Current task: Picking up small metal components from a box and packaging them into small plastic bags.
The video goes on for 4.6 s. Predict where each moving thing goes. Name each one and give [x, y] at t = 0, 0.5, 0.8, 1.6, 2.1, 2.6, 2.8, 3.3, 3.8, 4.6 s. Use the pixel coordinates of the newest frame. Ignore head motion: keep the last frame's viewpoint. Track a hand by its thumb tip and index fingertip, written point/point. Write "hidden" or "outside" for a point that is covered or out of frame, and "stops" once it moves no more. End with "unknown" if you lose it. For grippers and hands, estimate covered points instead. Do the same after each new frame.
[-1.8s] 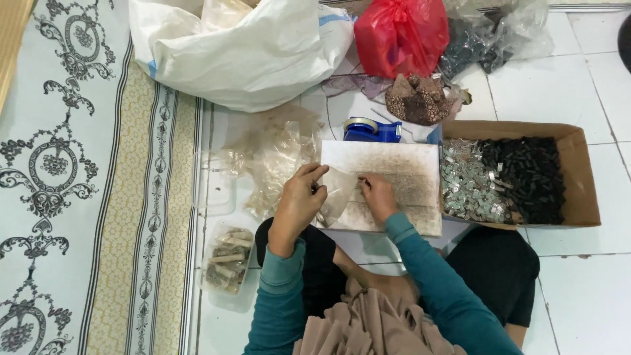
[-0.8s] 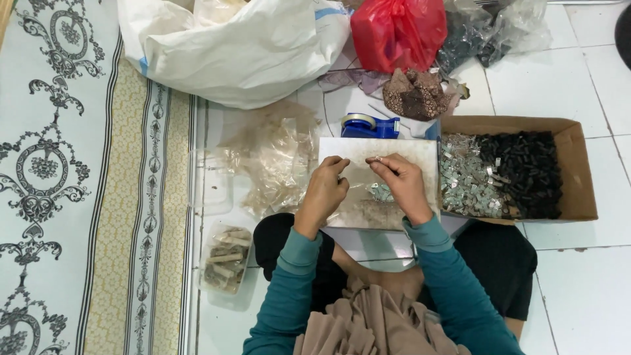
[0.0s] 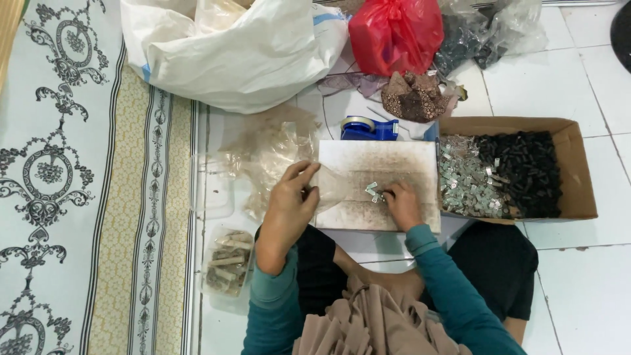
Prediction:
small clear plastic bag: [331, 189] [380, 187] [377, 189] [360, 187] [366, 187] [346, 185] [366, 191] [371, 196] [349, 186] [383, 184]
small metal component: [383, 194] [405, 176] [386, 169] hidden hidden hidden hidden hidden hidden hidden
left hand: [315, 192]/[319, 166] [373, 185]/[378, 168] [371, 185]/[375, 168] [347, 181]/[353, 159] [355, 177]/[358, 154] [331, 182]/[337, 158] [350, 190]/[355, 169] [363, 193]/[365, 175] [335, 184]/[339, 160] [372, 177]/[378, 153]
right hand: [384, 193]/[386, 190] [405, 183]/[409, 178] [385, 176]/[385, 168] [376, 185]/[379, 187] [380, 162]/[377, 153] [387, 202]/[388, 190] [387, 198]/[390, 197] [376, 191]/[375, 182] [382, 193]/[384, 188] [395, 166]/[393, 153]

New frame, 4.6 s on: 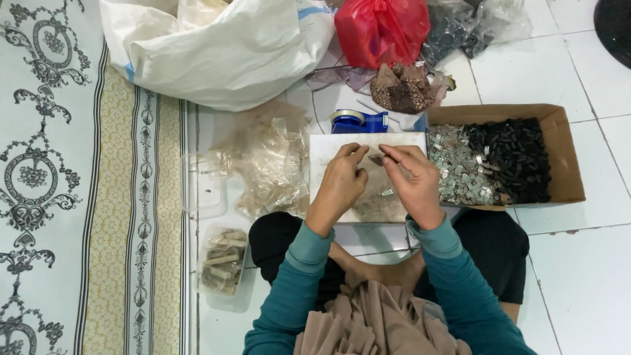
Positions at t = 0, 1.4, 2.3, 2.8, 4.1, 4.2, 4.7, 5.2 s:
small clear plastic bag: [373, 177] [360, 173] [362, 172] [348, 170] [386, 129] [389, 133] [387, 152] [385, 174]
small metal component: hidden [388, 194] [395, 163] hidden hidden hidden hidden hidden
left hand: [362, 171]/[367, 146] [345, 173]/[350, 148] [347, 169]/[349, 145] [331, 162]/[329, 140] [325, 170]/[327, 173] [327, 170]/[330, 176] [354, 191]/[351, 199] [351, 200]/[347, 200]
right hand: [384, 159]/[381, 146] [387, 195]/[389, 191] [394, 169]/[401, 163] [349, 176]/[359, 138] [392, 134]/[392, 129] [397, 135]/[399, 131] [402, 134]/[402, 136] [410, 167]/[416, 171]

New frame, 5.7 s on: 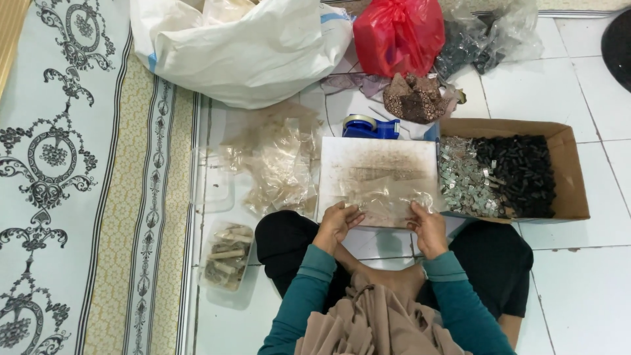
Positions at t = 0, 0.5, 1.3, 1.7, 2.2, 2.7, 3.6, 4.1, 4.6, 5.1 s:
small clear plastic bag: [390, 199] [391, 197] [385, 198] [378, 198] [369, 207] [365, 202] [360, 190] stops
left hand: [357, 204]/[345, 203] [353, 201]/[344, 200] [351, 184]/[348, 167] [346, 165]/[349, 150] [373, 198]/[374, 175] [345, 227]/[365, 211] [345, 200]/[348, 199] [349, 205]/[342, 181] [368, 221]/[361, 195] [351, 213]/[360, 198]
right hand: [411, 200]/[413, 206] [415, 200]/[418, 206] [423, 214]/[415, 221] [402, 233]/[403, 230] [375, 244]/[365, 252] [369, 248]/[358, 260] [381, 204]/[376, 200] [368, 206]/[375, 179] [369, 207]/[366, 191] [362, 219]/[363, 193]

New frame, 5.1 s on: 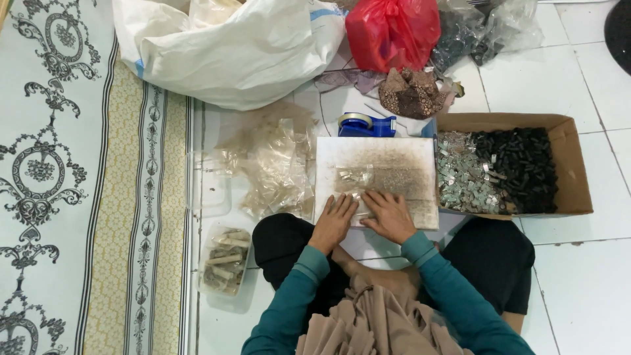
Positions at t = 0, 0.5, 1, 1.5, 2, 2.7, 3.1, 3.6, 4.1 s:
left hand: [350, 216]/[359, 200] [346, 215]/[355, 203] [345, 194]/[344, 199] [343, 190]/[336, 186] [358, 203]/[360, 195] [349, 198]/[347, 197] [339, 196]/[346, 192] [348, 201]/[347, 192] [348, 196]/[348, 193]
right hand: [361, 222]/[361, 195] [372, 211]/[366, 198] [375, 190]/[373, 190] [370, 189]/[372, 183] [370, 197]/[365, 194] [366, 192]/[367, 191] [365, 194]/[365, 188] [365, 194]/[365, 190] [366, 189]/[367, 189]

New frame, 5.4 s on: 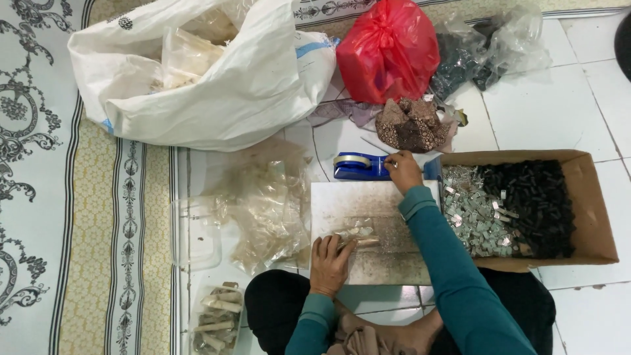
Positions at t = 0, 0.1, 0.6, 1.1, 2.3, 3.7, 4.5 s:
small clear plastic bag: [359, 235] [360, 234] [358, 234] [358, 235] [352, 242] [222, 304] hidden
left hand: [346, 252]/[351, 238] [346, 252]/[351, 238] [343, 251]/[352, 237] [343, 251]/[351, 237] [349, 254]/[356, 245] [213, 309]/[204, 300] [236, 282]/[231, 268]
right hand: [387, 164]/[386, 162] [387, 165]/[387, 163] [398, 160]/[397, 159] [398, 162]/[403, 163] [363, 246]/[363, 233] [234, 312]/[232, 295] [248, 296]/[243, 286]

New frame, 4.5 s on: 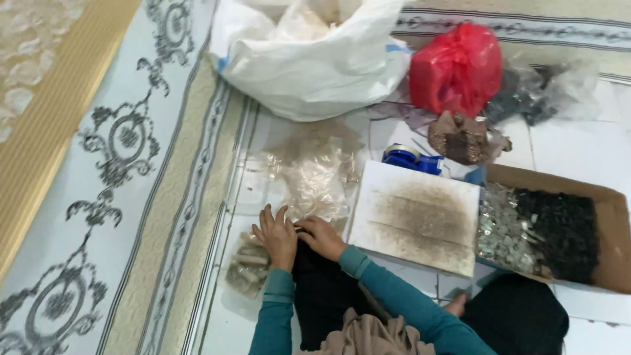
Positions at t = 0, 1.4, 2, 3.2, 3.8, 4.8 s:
brown patterned cloth: [460, 139] [432, 171] [456, 220] [476, 132] stops
handful of small metal components: hidden hidden hidden hidden [486, 237] [469, 224]
left hand: [288, 221]/[286, 208] [442, 156]/[444, 159] [477, 184]/[467, 172] [461, 237]/[468, 219] [482, 228]/[488, 225] [463, 221]/[464, 212]
right hand: [299, 232]/[294, 224] [470, 182]/[471, 182] [461, 188]/[456, 177] [488, 245]/[490, 227] [490, 239]/[489, 231] [484, 233]/[481, 219]

